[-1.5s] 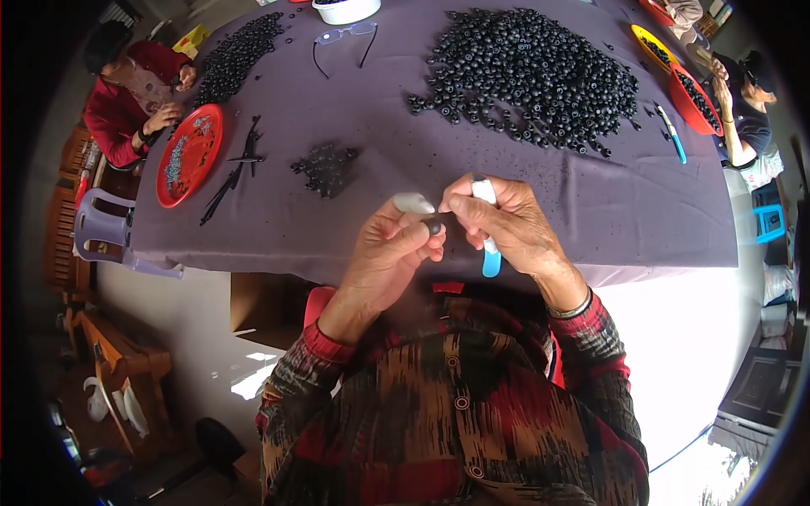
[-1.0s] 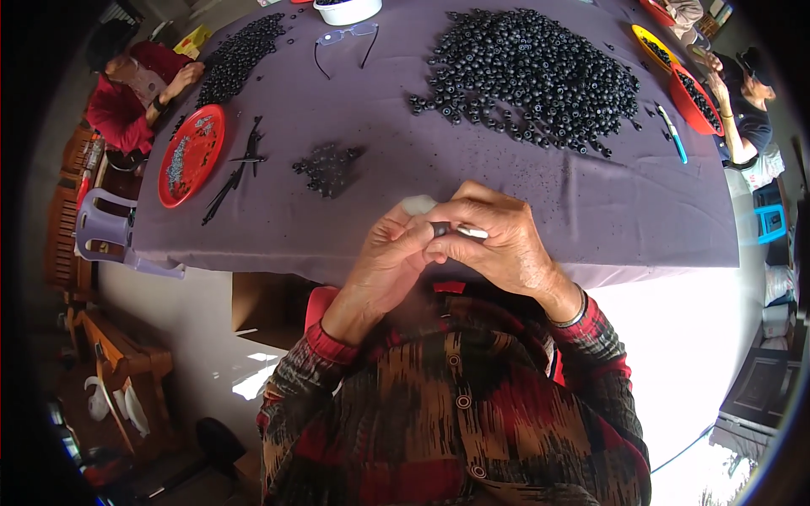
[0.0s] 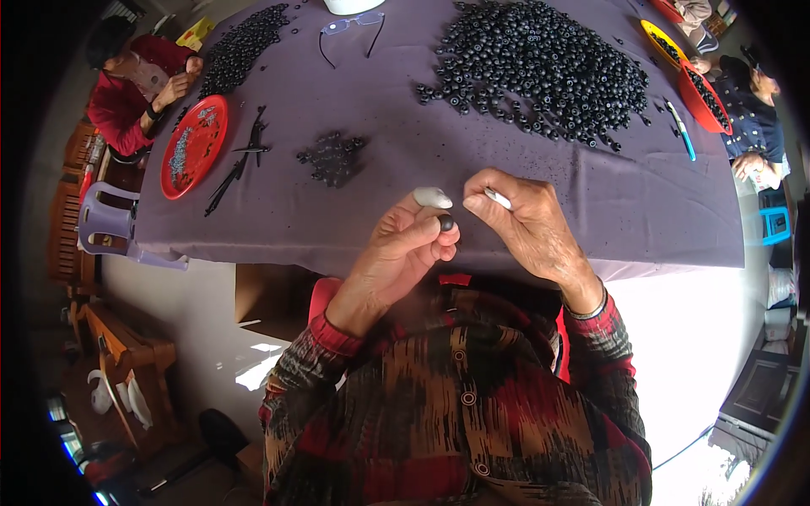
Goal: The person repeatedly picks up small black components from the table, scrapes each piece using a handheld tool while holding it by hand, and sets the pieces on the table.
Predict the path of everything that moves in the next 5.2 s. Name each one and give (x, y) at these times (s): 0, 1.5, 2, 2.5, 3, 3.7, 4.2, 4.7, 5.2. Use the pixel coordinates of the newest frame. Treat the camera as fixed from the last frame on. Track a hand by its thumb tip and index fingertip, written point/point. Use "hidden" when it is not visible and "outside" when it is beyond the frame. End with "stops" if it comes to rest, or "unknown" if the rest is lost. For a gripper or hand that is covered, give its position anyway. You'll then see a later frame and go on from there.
blue-handled knife with white tape: (501, 201) (493, 220) (496, 222) (520, 199) (488, 210) (541, 208) (547, 210) (532, 211) (534, 208)
small black plastic piece: (445, 223) (436, 209) (436, 212) (437, 216) (448, 219) hidden hidden hidden hidden
small heap of black plastic pieces: (333, 157) (333, 157) (333, 157) (333, 157) (333, 157) (333, 157) (333, 157) (361, 133) (363, 142)
left hand: (437, 219)/(444, 205) (420, 206)/(428, 201) (422, 210)/(430, 202) (430, 216)/(439, 211) (440, 214)/(448, 205) (391, 194)/(390, 182) (373, 160)/(331, 119) (368, 150)/(359, 127) (362, 158)/(353, 135)
right hand: (471, 198)/(472, 199) (451, 229)/(449, 202) (453, 224)/(451, 203) (474, 183)/(475, 168) (451, 219)/(452, 216) (505, 192)/(519, 193) (505, 188)/(517, 185) (491, 192)/(498, 183) (492, 193)/(499, 176)

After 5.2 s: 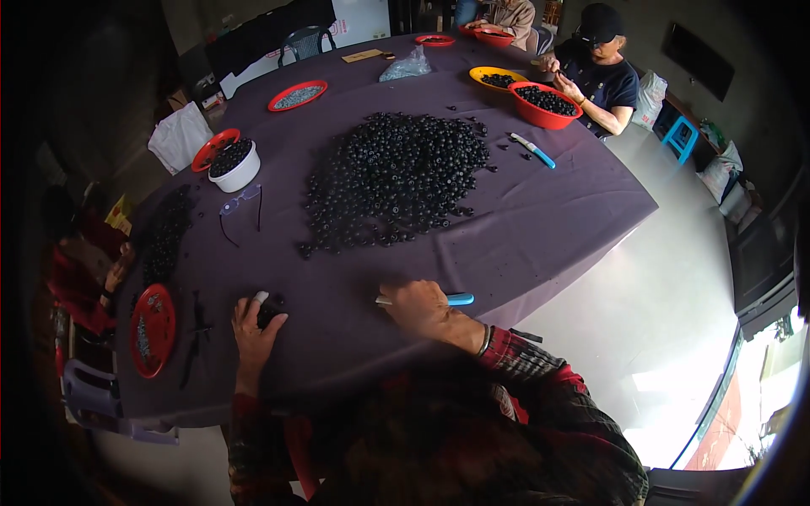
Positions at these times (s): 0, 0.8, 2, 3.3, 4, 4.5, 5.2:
blue-handled knife with white tape: (425, 300) (435, 297) (430, 300) (426, 304) (426, 300) (428, 300) (365, 317)
small heap of black plastic pieces: (268, 310) (254, 327) hidden hidden hidden hidden hidden
handful of black plastic pieces: hidden hidden hidden (334, 238) (314, 278) stops
left hand: (281, 316)/(268, 300) (282, 317)/(275, 309) (236, 359)/(227, 351) (343, 253)/(342, 234) (306, 311)/(298, 292) (343, 310)/(335, 299) (326, 317)/(333, 310)
right hand: (387, 305)/(386, 289) (398, 297)/(403, 288) (394, 302)/(401, 295) (394, 311)/(396, 302) (391, 307)/(395, 296) (393, 307)/(397, 295) (343, 332)/(336, 313)

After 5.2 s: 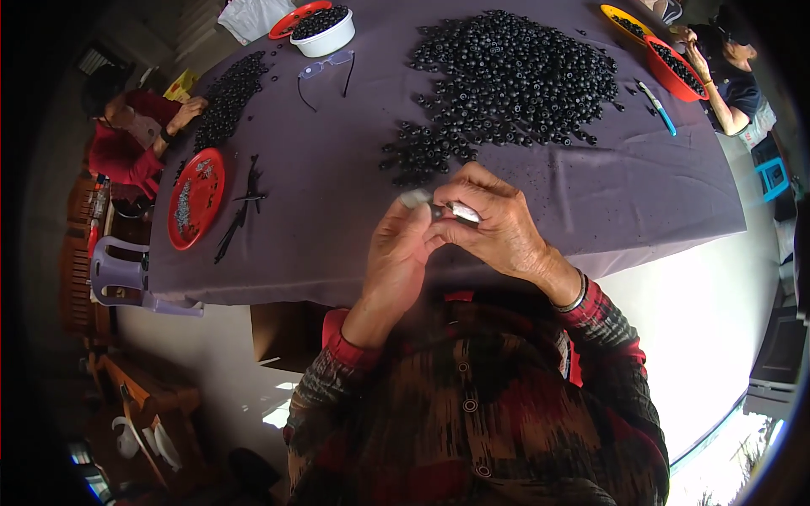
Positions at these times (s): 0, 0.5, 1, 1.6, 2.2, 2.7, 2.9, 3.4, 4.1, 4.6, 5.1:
blue-handled knife with white tape: (471, 215) (479, 234) (480, 224) (488, 239) (488, 239) (489, 230) (504, 217) (487, 239) (491, 245) (489, 237) (489, 238)
small black plastic piece: (437, 213) (444, 238) (443, 252) (428, 232) (431, 236) (443, 245) (418, 234) (434, 234) (435, 228) (429, 229) (430, 234)
left hand: (420, 203)/(430, 196) (434, 237)/(438, 219) (441, 246)/(447, 232) (418, 231)/(422, 223) (417, 230)/(422, 219) (430, 239)/(432, 232) (413, 232)/(414, 222) (422, 232)/(429, 220) (424, 229)/(435, 219) (415, 230)/(423, 217) (417, 232)/(423, 224)
right hand: (437, 226)/(438, 200) (451, 250)/(445, 229) (447, 250)/(448, 249) (449, 248)/(449, 240) (448, 245)/(443, 231) (449, 230)/(448, 221) (459, 216)/(459, 203) (450, 243)/(433, 221) (454, 250)/(449, 226) (447, 252)/(448, 229) (449, 246)/(445, 228)

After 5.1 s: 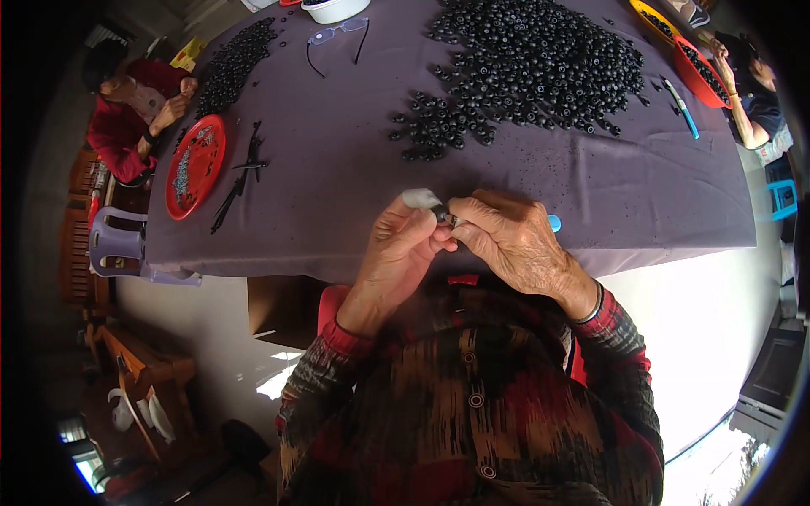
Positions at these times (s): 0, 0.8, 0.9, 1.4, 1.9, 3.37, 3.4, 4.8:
blue-handled knife with white tape: (505, 223) (495, 211) (494, 218) (496, 233) (503, 217) (511, 207) (511, 206) (489, 235)
right hand: (461, 228)/(457, 209) (469, 219)/(466, 191) (464, 221)/(458, 194) (458, 229)/(452, 209) (467, 223)/(474, 199) (486, 202)/(480, 201) (486, 201)/(481, 201) (462, 228)/(465, 214)

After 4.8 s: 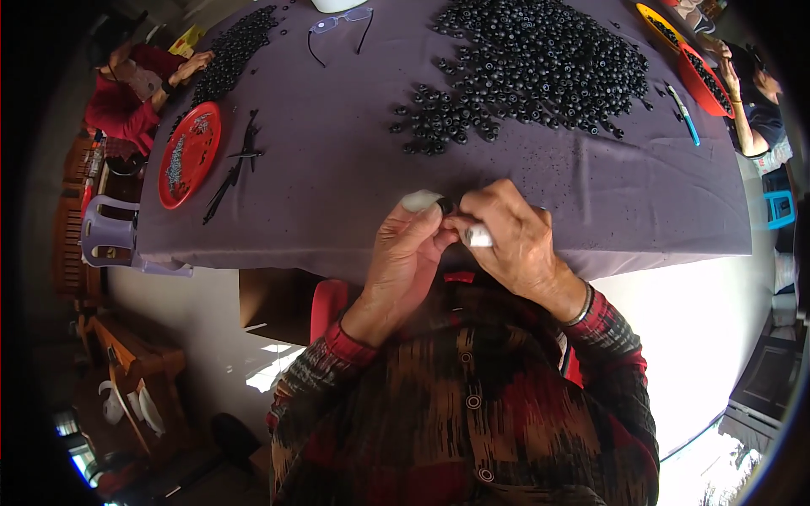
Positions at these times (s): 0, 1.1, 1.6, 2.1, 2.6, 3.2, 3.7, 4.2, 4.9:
blue-handled knife with white tape: (491, 233) (507, 223) (509, 224) (505, 219) (508, 224) (507, 229) (489, 234) (541, 151) (523, 119)
small black plastic piece: (444, 205) (449, 209) (450, 210) (449, 209) (449, 209) (448, 214) (434, 216) (395, 193) hidden
left hand: (430, 208)/(436, 199) (435, 210)/(442, 200) (435, 213)/(443, 202) (436, 211)/(443, 200) (434, 211)/(441, 202) (437, 210)/(443, 203) (425, 204)/(433, 201) (382, 189)/(385, 185) (279, 273)/(271, 265)
right hand: (464, 225)/(467, 211) (456, 223)/(469, 210) (457, 224)/(472, 216) (456, 220)/(479, 214) (454, 221)/(475, 217) (461, 225)/(455, 197) (457, 225)/(451, 211) (515, 142)/(522, 135) (502, 117)/(503, 112)

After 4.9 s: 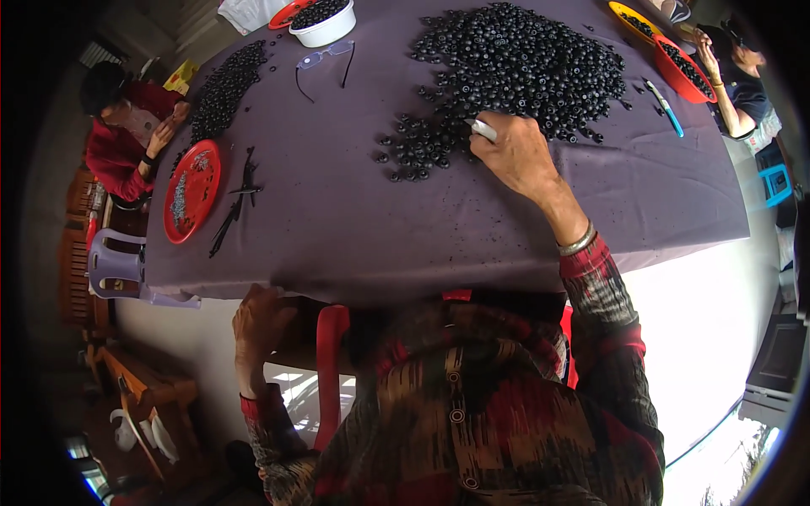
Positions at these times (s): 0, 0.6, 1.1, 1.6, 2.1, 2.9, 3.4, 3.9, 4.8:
blue-handled knife with white tape: (500, 139) (488, 204) (472, 218) (468, 241) (470, 243) (476, 232) (479, 232) (498, 212) (489, 206)
small black plastic piece: hidden (439, 188) (426, 216) (422, 221) (407, 205) (414, 224) (416, 223) (416, 218) (436, 238)
left hand: (283, 302)/(275, 296) (431, 195)/(430, 163) (412, 208)/(428, 197) (410, 214)/(423, 203) (398, 206)/(405, 196) (401, 223)/(412, 211) (404, 223)/(414, 210) (408, 220)/(409, 210) (430, 234)/(438, 208)
right hand: (480, 139)/(481, 134) (443, 197)/(436, 179) (430, 231)/(422, 203) (431, 232)/(421, 211) (434, 241)/(420, 205) (432, 245)/(434, 222) (434, 238)/(431, 218) (456, 203)/(453, 188) (468, 208)/(476, 208)

